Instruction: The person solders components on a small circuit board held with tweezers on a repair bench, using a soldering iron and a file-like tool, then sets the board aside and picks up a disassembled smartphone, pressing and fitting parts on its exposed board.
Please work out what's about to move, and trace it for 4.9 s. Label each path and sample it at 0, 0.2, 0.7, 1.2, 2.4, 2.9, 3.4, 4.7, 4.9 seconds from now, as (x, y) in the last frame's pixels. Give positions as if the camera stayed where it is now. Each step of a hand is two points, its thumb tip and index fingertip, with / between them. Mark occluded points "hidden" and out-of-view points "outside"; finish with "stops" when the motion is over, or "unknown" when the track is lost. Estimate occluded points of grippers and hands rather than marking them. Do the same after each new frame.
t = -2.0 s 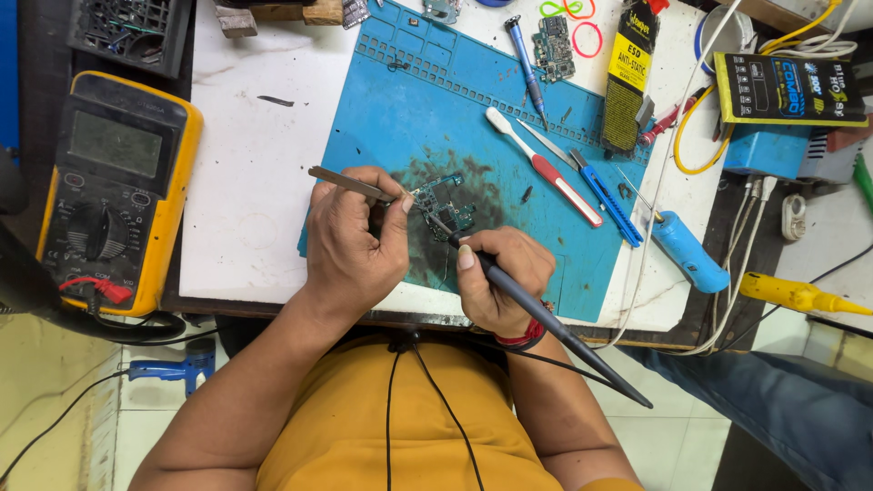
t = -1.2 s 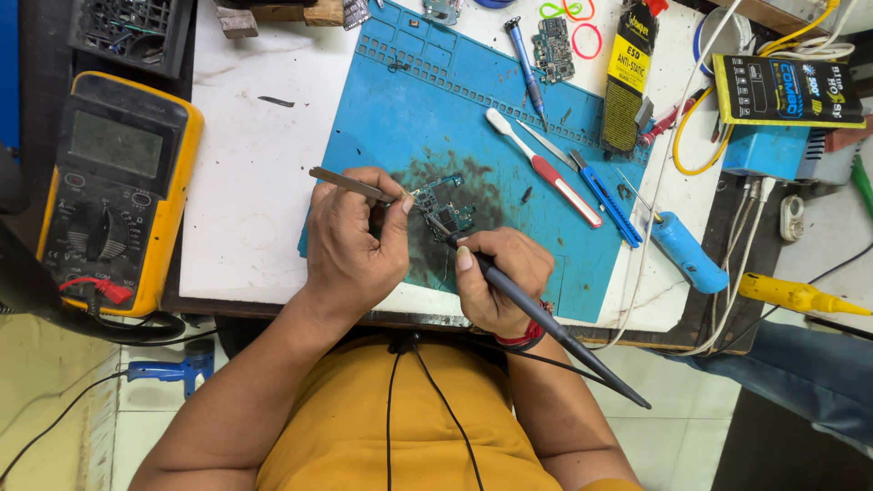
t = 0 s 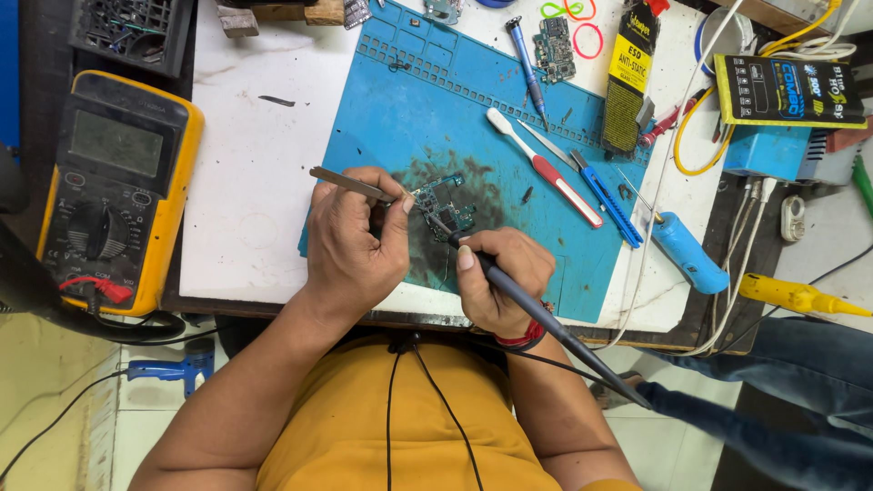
dark grey soldering iron: (514, 291) (515, 291) (515, 290) (514, 289) (514, 291) (515, 291) (515, 292) (462, 241) (456, 239)
metal tweezers: (359, 187) (359, 187) (359, 185) (358, 186) (359, 187) (361, 187) (361, 187) (315, 186) (316, 185)
teal phone circuit board: (443, 222) (443, 222) (443, 222) (443, 222) (443, 222) (443, 222) (443, 222) (418, 225) (421, 225)
left hand: (408, 201)/(398, 197) (408, 199)/(397, 195) (408, 200)/(398, 195) (407, 201)/(397, 197) (408, 200)/(399, 197) (408, 200)/(400, 199) (408, 200)/(399, 198) (371, 186)/(345, 173) (372, 185)/(348, 172)
right hand: (464, 244)/(470, 246) (466, 244)/(471, 246) (466, 243)/(470, 245) (467, 243)/(471, 245) (466, 244)/(470, 244) (466, 244)/(471, 246) (465, 245)/(471, 247) (438, 227)/(450, 192) (444, 225)/(451, 194)

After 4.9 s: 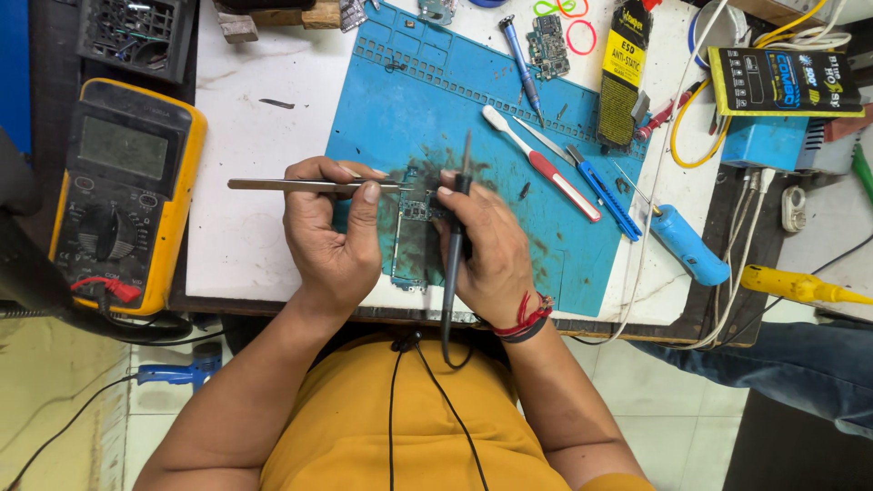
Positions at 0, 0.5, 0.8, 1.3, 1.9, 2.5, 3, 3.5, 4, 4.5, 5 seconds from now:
dark grey soldering iron: (456, 236) (483, 246) (512, 283) (501, 284) (499, 284) (499, 285) (500, 286) (511, 287) (500, 284) stops
metal tweezers: (316, 185) (343, 186) (353, 187) (357, 188) stops
left hand: (372, 184)/(347, 172) (393, 189)/(375, 178) (399, 194)/(386, 186) (401, 198)/(392, 190) stops
right hand: (443, 222)/(449, 191) (463, 217)/(481, 189) (473, 247)/(471, 238) (459, 247)/(458, 242) (458, 247)/(458, 242) (458, 248)/(456, 242) (458, 252)/(458, 245) (471, 252)/(472, 244) (460, 249)/(463, 243) stops

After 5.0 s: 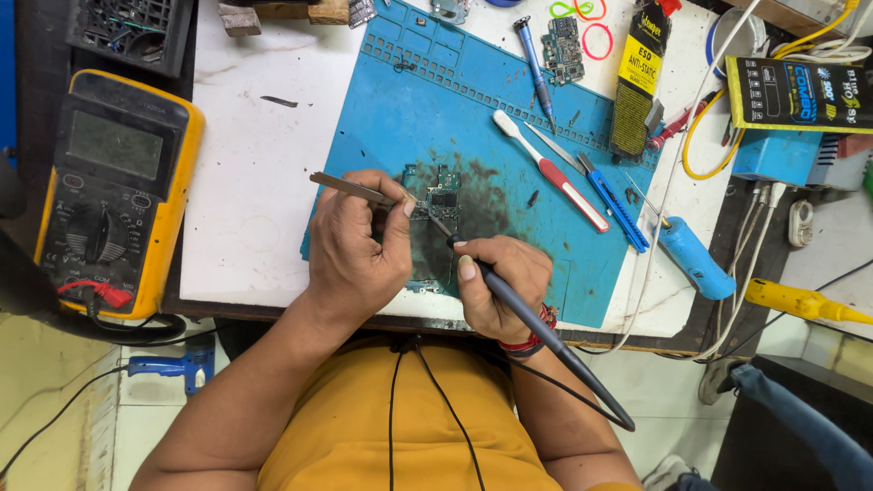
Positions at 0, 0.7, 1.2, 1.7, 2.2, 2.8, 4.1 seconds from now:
right hand: (465, 254)/(467, 249) (476, 253)/(477, 248) (466, 252)/(469, 251) (466, 253)/(469, 251) (465, 252)/(467, 252) (466, 252)/(469, 253) (479, 251)/(485, 240)

